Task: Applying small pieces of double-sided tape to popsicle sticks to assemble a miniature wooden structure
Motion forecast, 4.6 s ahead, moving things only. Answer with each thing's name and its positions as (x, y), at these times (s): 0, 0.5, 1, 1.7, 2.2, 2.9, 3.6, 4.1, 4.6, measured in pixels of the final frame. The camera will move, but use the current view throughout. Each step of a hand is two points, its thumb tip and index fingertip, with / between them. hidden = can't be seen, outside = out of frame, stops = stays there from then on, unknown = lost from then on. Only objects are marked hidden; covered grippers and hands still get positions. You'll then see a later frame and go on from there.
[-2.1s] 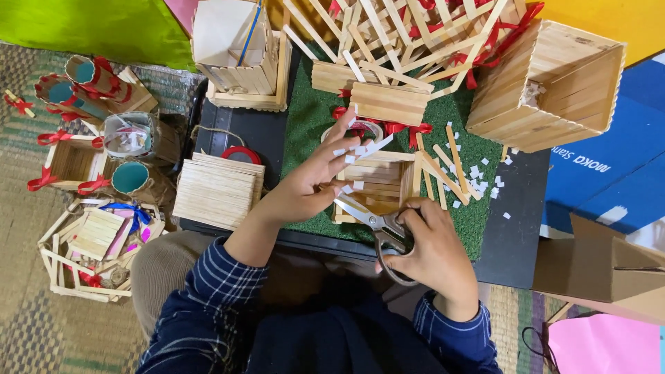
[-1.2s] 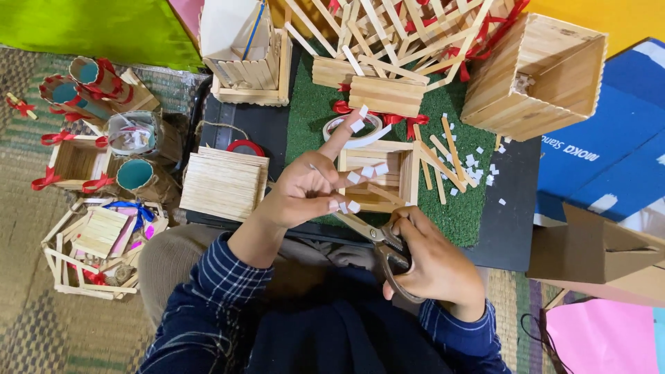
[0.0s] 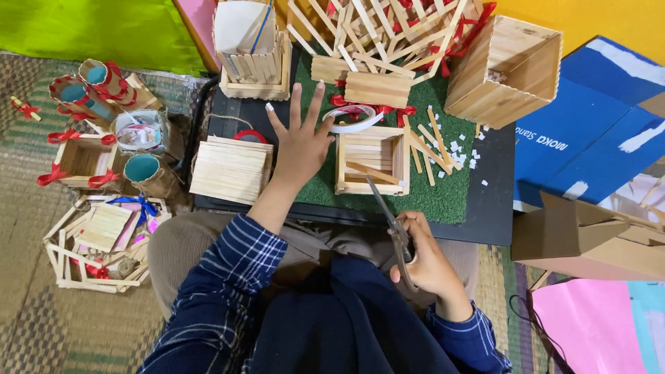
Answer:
metal scissors with dark handles: (397, 231) (404, 171) (400, 176) (407, 170) (405, 169) (401, 172) (369, 192) (381, 188) (409, 174)
roll of white double-sided tape: (349, 119) (335, 104) (348, 117) (353, 114) (352, 113) (338, 110) (333, 112) (333, 112) (336, 97)
left hand: (329, 132)/(332, 116) (311, 113)/(309, 106) (323, 126)/(324, 114) (331, 125)/(327, 114) (327, 123)/(328, 114) (320, 116)/(320, 81) (347, 156)/(363, 151) (316, 134)/(325, 101) (316, 115)/(318, 97)
right hand: (385, 288)/(394, 238) (392, 209)/(388, 165) (401, 219)/(383, 181) (406, 206)/(393, 182) (418, 206)/(395, 185) (375, 207)/(410, 179) (368, 222)/(384, 193) (364, 229)/(395, 194) (398, 222)/(393, 185)

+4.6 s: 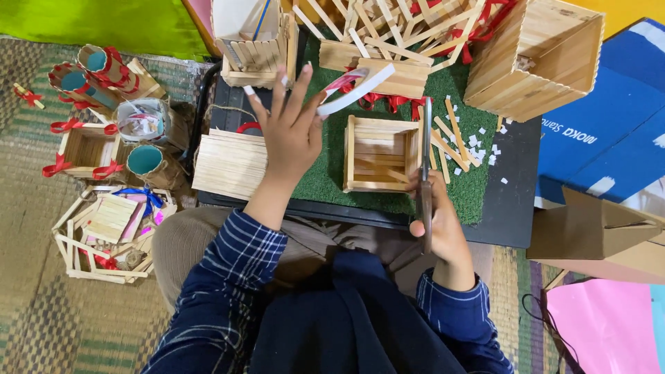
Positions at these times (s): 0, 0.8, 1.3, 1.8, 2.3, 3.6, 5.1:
metal scissors with dark handles: (425, 179) (424, 188) (432, 184) (420, 186) (386, 188) (413, 186) (434, 182)
roll of white double-sided tape: (346, 91) (368, 119) (362, 111) (349, 112) (350, 114) (350, 114) (364, 113)
left hand: (324, 111)/(327, 91) (327, 123)/(349, 111) (333, 122)/(345, 105) (315, 112)/(302, 61) (332, 135)/(343, 85) (328, 139)/(340, 110) (330, 121)/(349, 107)
right hand: (411, 234)/(407, 188) (436, 247)/(403, 194) (440, 237)/(417, 200) (392, 231)/(421, 197) (364, 227)/(401, 195) (389, 230)/(426, 194) (421, 235)/(422, 193)

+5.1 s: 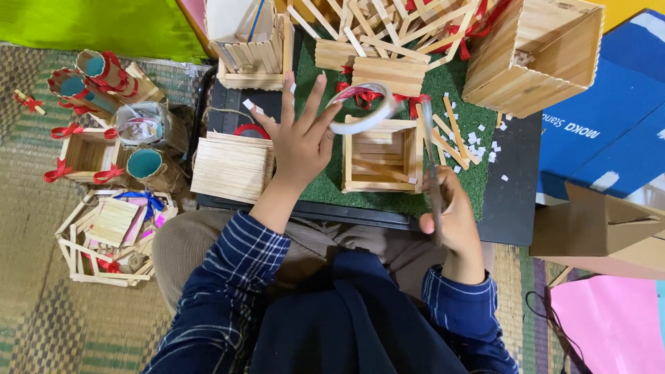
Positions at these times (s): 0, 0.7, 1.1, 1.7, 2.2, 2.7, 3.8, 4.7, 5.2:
metal scissors with dark handles: (433, 177) (395, 184) (383, 184) (376, 193) (380, 190) (377, 194) (382, 200) (487, 187) (488, 187)
roll of white double-sided tape: (361, 109) (322, 256) (322, 256) (322, 256) (322, 256) (322, 256) (322, 256) (327, 252) (328, 252)
left hand: (326, 118)/(345, 103) (274, 115)/(287, 60) (300, 112)/(302, 69) (324, 132)/(333, 78) (341, 139)/(341, 83) (351, 147)/(344, 88) (353, 153)/(349, 91) (320, 258)/(325, 248) (320, 266)/(319, 262)
right hand: (420, 231)/(422, 188) (378, 233)/(406, 197) (366, 227)/(401, 193) (364, 236)/(396, 196) (371, 226)/(402, 195) (375, 232)/(396, 197) (369, 250)/(399, 203) (434, 219)/(492, 196) (433, 222)/(490, 200)

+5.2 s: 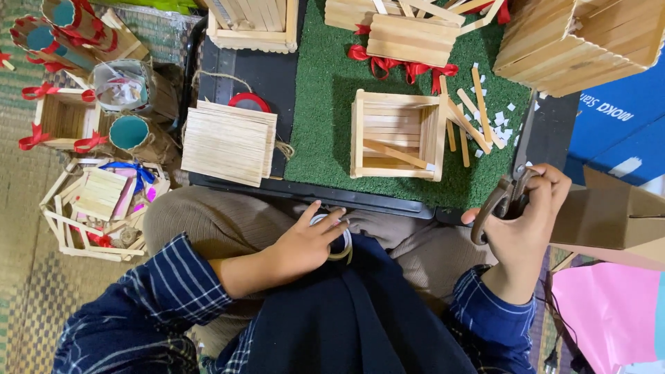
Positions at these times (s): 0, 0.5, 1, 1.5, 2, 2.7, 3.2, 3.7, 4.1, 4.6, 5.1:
metal scissors with dark handles: (516, 177) (539, 173) (519, 142) (503, 147) (504, 147) stops
roll of white double-sided tape: (331, 237) (305, 148) (316, 70) stops
wooden popsicle stick: (398, 155) (398, 155) (398, 155) (398, 155) (398, 155) (405, 131) (356, 154) (361, 162) (363, 166) (382, 188) (386, 196)
left hand: (323, 250)/(322, 246) (308, 181)/(297, 184) (318, 98)/(314, 96) (343, 112)/(347, 53) (281, 98)/(270, 34) (306, 92)/(309, 33) (364, 133)/(341, 55) (365, 132)/(348, 67) (369, 142)/(360, 77) (398, 179)/(394, 97) (388, 185)/(394, 106)
right hand: (450, 212)/(517, 190) (476, 204)/(524, 180) (475, 166)/(520, 160) (484, 166)/(519, 163) (493, 159)/(518, 161) (433, 138)/(429, 141) (370, 167)/(365, 165) (381, 159)/(381, 150) (388, 158)/(383, 162) (407, 158)/(405, 159) (396, 160)/(399, 169)

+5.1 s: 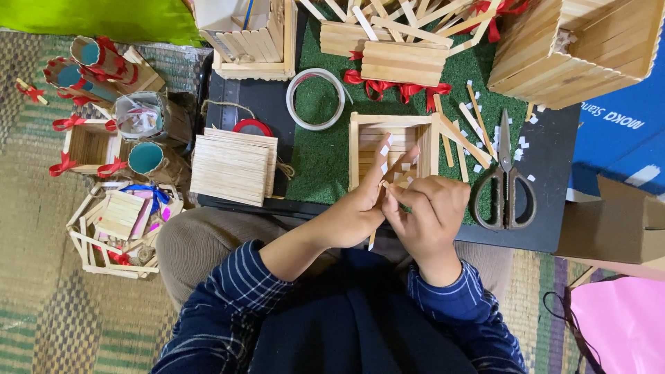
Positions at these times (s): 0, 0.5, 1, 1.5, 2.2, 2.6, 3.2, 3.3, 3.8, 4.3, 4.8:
wooden popsicle stick: (376, 218) (376, 220) (368, 212) (399, 191) (374, 169) (358, 176) (351, 171) (350, 171) (348, 170) (348, 168) (354, 175)
left hand: (385, 204)/(388, 129) (377, 213)/(395, 138) (379, 200)/(376, 114) (376, 186)/(369, 110) (383, 178)/(381, 161) (376, 170)/(380, 167) (371, 164)/(374, 164) (369, 162)/(372, 161) (364, 163)/(367, 164) (366, 165)/(370, 166) (376, 174)/(379, 170)
right hand: (389, 182)/(392, 190) (388, 184)/(387, 191) (394, 189)/(386, 190) (443, 184)/(437, 182) (429, 169)/(425, 170) (398, 172)/(405, 157) (393, 170)/(394, 152) (397, 168)/(391, 158) (393, 165)/(387, 164) (397, 180)/(394, 174) (472, 142)/(463, 137)

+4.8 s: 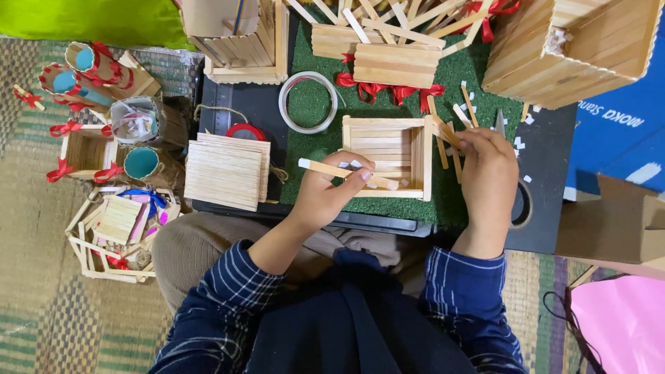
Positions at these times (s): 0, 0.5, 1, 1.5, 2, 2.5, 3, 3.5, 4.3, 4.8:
wooden popsicle stick: (348, 175) (370, 200) (424, 184) (354, 185) (354, 185) (365, 194) (359, 186) (366, 191) (356, 181) (358, 181)
left hand: (371, 174)/(375, 169) (384, 217)/(400, 169) (384, 218)/(378, 130) (373, 177)/(375, 142) (367, 170)/(364, 127) (376, 178)/(382, 139) (365, 172)/(363, 129) (373, 178)/(372, 135) (374, 173)/(361, 124) (373, 169)/(361, 125)
right hand: (469, 140)/(460, 135) (385, 198)/(385, 187) (442, 185)/(444, 180) (402, 172)/(401, 161) (396, 169)/(393, 163) (395, 171)/(394, 170) (389, 170)/(387, 167) (392, 172)/(392, 170) (487, 140)/(479, 148) (398, 164)/(395, 158)

